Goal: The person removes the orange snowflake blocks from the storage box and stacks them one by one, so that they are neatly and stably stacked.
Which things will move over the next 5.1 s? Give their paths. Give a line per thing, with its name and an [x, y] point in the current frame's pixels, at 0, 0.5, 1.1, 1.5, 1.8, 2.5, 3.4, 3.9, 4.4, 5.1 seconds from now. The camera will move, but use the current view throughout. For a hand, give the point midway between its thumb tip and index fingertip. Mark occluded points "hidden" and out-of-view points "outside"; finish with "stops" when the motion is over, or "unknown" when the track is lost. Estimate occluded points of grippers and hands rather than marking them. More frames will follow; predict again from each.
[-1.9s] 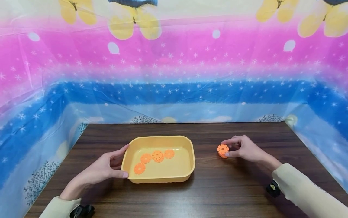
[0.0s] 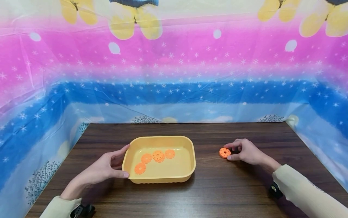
right hand: [220, 150] [220, 149] [220, 149] [216, 147] [208, 147] [186, 144] [159, 155] stops

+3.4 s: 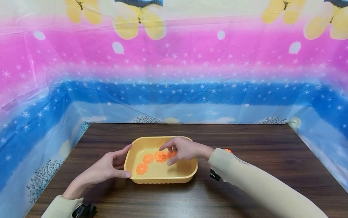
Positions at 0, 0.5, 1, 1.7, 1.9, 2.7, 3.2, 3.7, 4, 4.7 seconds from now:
orange snowflake block: [160, 156] [160, 156] [160, 156] [161, 159] [161, 160] [160, 162] [160, 162] [162, 159] [164, 158] [176, 151]
right hand: [161, 155] [159, 156] [158, 155] [159, 157] [159, 157] [159, 159] [159, 160] [160, 157] [162, 155] [174, 149]

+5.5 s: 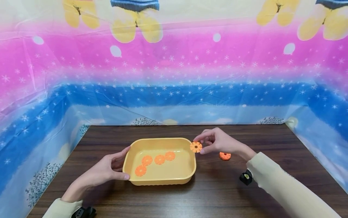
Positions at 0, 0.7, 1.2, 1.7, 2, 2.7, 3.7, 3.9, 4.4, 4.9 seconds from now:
orange snowflake block: [196, 147] [218, 149] [225, 152] stops
right hand: [193, 145] [214, 147] [221, 149] [221, 150] [221, 151] [221, 151] [220, 148] [218, 148] [206, 146] [187, 144]

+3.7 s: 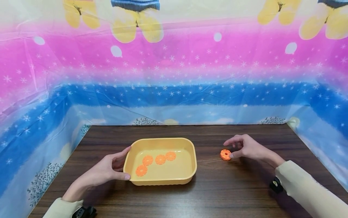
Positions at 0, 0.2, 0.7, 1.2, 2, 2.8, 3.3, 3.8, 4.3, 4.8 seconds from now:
orange snowflake block: [160, 160] [160, 160] [160, 160] [160, 160] [160, 160] [160, 160] [161, 160] [160, 165] [159, 167] [159, 167]
right hand: [221, 148] [219, 148] [207, 146] [188, 144] [164, 154] [159, 159] [158, 159] [158, 163] stops

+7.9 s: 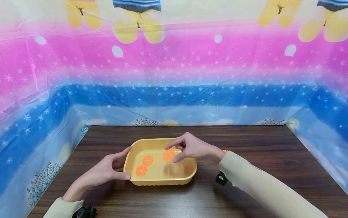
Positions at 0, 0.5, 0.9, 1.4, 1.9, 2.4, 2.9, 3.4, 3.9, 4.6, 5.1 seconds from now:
orange snowflake block: [169, 156] [178, 152] [187, 149] [197, 149] [209, 148] [219, 149] [227, 151] [227, 153] stops
right hand: [167, 152] [176, 149] [184, 147] [195, 147] [206, 147] [215, 147] [223, 148] [223, 150] stops

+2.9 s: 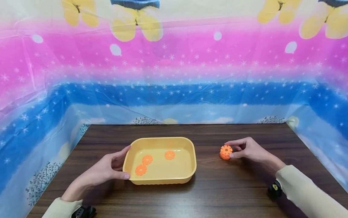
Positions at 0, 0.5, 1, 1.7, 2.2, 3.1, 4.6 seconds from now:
right hand: [222, 147] [222, 149] [222, 150] [222, 151] [222, 151] [223, 150] [187, 148]

